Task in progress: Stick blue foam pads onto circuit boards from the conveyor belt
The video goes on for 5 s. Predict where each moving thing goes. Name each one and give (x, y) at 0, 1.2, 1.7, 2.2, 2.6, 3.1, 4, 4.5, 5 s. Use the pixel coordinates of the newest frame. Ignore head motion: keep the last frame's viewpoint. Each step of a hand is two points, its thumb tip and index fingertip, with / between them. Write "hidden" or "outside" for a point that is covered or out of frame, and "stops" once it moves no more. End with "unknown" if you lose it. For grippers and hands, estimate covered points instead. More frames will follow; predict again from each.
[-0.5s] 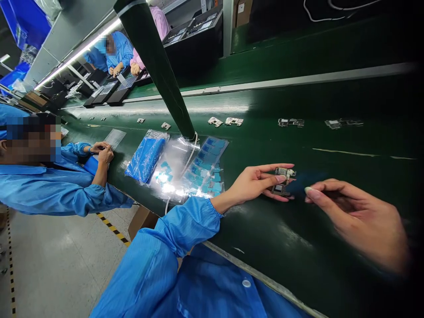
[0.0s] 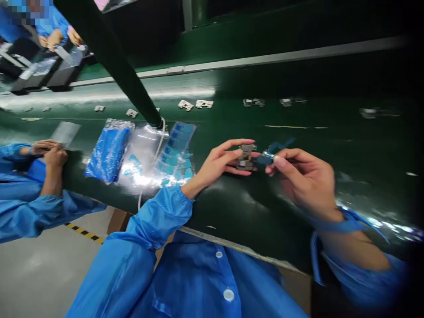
small circuit board: (247, 157) (248, 155) (144, 153) (141, 164) (253, 157) (255, 158) stops
blue foam pad: (270, 155) (291, 144) (310, 144) (343, 157) (259, 158) (256, 159) stops
left hand: (248, 150)/(254, 142) (249, 147)/(253, 139) (137, 149)/(139, 142) (143, 162)/(147, 153) (251, 145)/(256, 142) (250, 144)/(259, 143) (257, 146)/(261, 143) (256, 145)/(261, 142) (254, 146)/(263, 145)
right hand: (272, 161)/(273, 161) (294, 154)/(290, 160) (312, 156)/(305, 163) (335, 170)/(319, 178) (268, 165)/(268, 169) (263, 165)/(265, 170) (261, 163)/(268, 169) (264, 165)/(266, 170) (260, 163)/(268, 169)

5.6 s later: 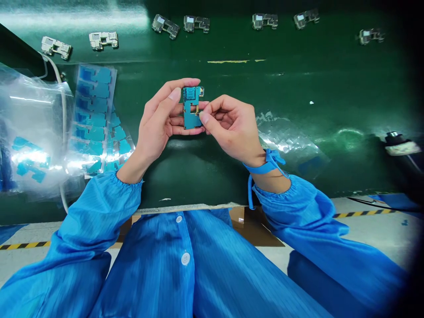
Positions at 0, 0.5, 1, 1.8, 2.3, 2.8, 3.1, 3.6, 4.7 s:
small circuit board: (193, 108) (193, 107) (193, 107) (190, 100) (193, 98) (192, 101) (193, 99) (193, 99) (193, 114)
blue foam pad: (191, 109) (192, 108) (192, 108) (189, 101) (192, 98) (191, 101) (192, 99) (193, 99) hidden
left hand: (186, 86)/(199, 84) (192, 101)/(197, 83) (197, 113)/(196, 83) (181, 108)/(187, 70) (182, 106)/(191, 70) (187, 111)/(190, 71) (187, 112)/(193, 71) (200, 124)/(195, 75) (196, 106)/(193, 100)
right hand: (193, 114)/(206, 119) (199, 115)/(205, 121) (199, 116)/(204, 121) (210, 105)/(209, 110) (196, 124)/(192, 114) (199, 122)/(191, 116) (200, 122)/(193, 115) (200, 124)/(191, 123) (219, 109)/(209, 105)

